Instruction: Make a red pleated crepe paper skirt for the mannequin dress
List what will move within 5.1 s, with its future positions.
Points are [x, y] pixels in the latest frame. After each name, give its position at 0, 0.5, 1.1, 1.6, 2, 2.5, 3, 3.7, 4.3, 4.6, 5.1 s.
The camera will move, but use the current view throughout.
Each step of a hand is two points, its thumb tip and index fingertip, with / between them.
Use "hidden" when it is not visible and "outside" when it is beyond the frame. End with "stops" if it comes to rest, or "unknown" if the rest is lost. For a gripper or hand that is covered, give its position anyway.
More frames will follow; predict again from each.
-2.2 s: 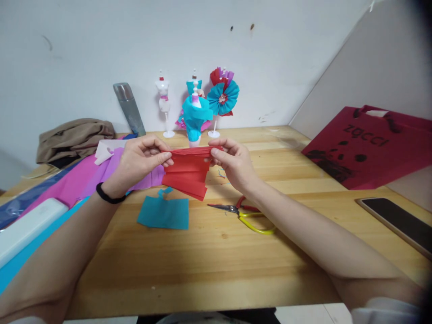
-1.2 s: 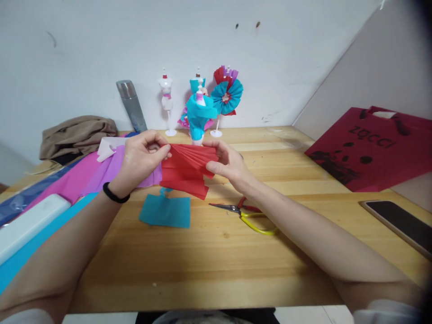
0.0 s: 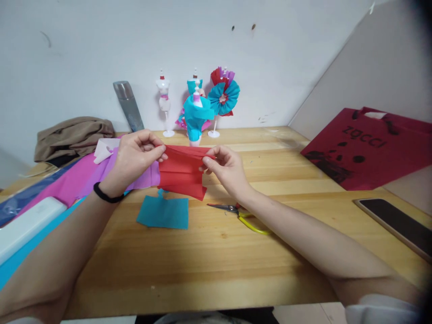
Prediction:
red crepe paper sheet: [184, 170] [185, 175] [184, 175] [185, 177] [185, 173] [189, 169] [188, 169] [191, 172] [193, 175] stops
left hand: [165, 147]/[161, 150] [168, 152]/[163, 154] [168, 152]/[162, 155] [168, 152]/[163, 154] [169, 152]/[164, 155] [169, 152]/[164, 154] [170, 151]/[165, 154] [185, 170]/[182, 142] [188, 165]/[184, 164] [184, 162]/[181, 166] [183, 163]/[181, 165]

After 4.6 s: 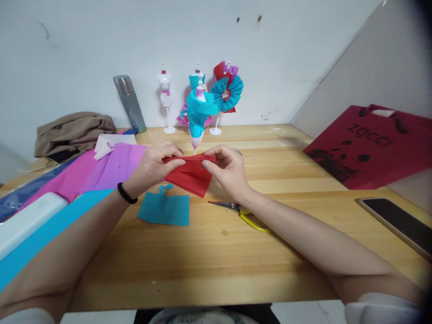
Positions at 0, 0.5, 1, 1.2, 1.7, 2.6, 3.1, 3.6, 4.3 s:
red crepe paper sheet: [192, 174] [192, 173] [192, 169] [193, 167] [193, 166] [195, 161] stops
left hand: [186, 159]/[183, 163] [184, 159]/[183, 162] [183, 152]/[179, 151] [185, 152]/[178, 155] [181, 147]/[176, 149] [176, 144]/[172, 148] [173, 148]/[171, 147] [175, 147]/[169, 145] [173, 147]/[175, 137]
right hand: [202, 161]/[206, 159] [201, 159]/[206, 159] [205, 152]/[211, 153] [206, 150]/[212, 151] [210, 148]/[214, 150] [215, 147]/[221, 149] [218, 145]/[224, 146] [217, 145]/[225, 145] [215, 147]/[217, 142]

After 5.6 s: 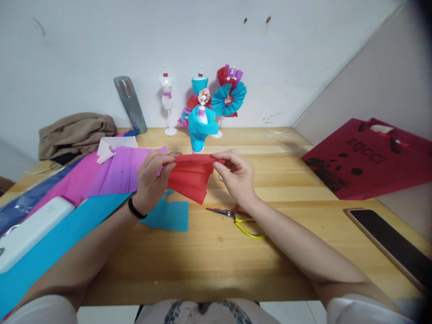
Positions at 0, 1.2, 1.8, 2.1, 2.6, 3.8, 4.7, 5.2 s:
left hand: [173, 161]/[175, 163] [176, 162]/[175, 160] [183, 165]/[178, 151] [189, 172]/[183, 152] [186, 169]/[183, 161] [181, 167]/[182, 163] [176, 164]/[176, 164] [176, 162]/[173, 160]
right hand: [213, 162]/[211, 159] [210, 167]/[213, 159] [210, 165]/[212, 160] [208, 167]/[211, 162] [205, 170]/[207, 163] [208, 168]/[205, 169] [210, 164]/[210, 166] [210, 164]/[215, 163]

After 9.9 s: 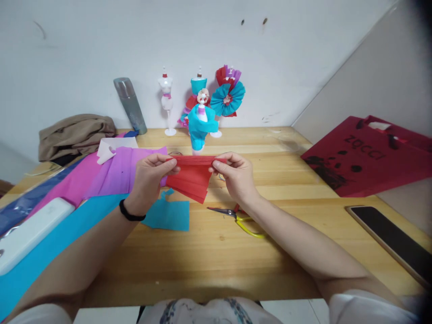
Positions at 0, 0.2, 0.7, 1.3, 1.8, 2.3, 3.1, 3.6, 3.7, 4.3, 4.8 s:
left hand: [178, 161]/[173, 162] [179, 161]/[173, 160] [176, 160]/[173, 150] [173, 159]/[172, 156] [172, 160]/[174, 154] [172, 160]/[174, 156] [175, 163]/[175, 163] stops

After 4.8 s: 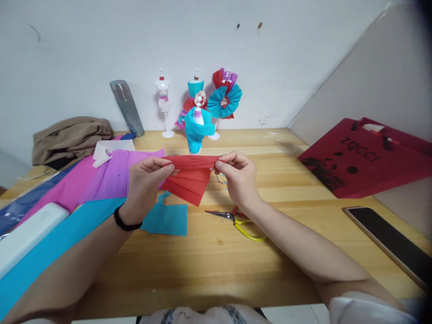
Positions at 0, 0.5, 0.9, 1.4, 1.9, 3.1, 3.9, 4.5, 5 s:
red crepe paper sheet: [190, 178] [189, 178] [189, 176] [188, 176] [188, 178] [197, 177] [206, 212] [206, 214] [195, 209]
left hand: [176, 166]/[171, 164] [175, 165]/[169, 163] [171, 164]/[172, 154] [168, 164]/[173, 161] [170, 164]/[170, 162] [174, 175]/[169, 173] [196, 190]/[199, 188] [195, 188]/[195, 195] [196, 179]/[195, 193]
right hand: [215, 163]/[220, 163] [214, 162]/[220, 161] [212, 163]/[210, 157] [213, 162]/[207, 161] [212, 164]/[208, 163] [220, 159]/[223, 157] [202, 183]/[201, 180] [200, 184]/[198, 181] [203, 189]/[191, 168]

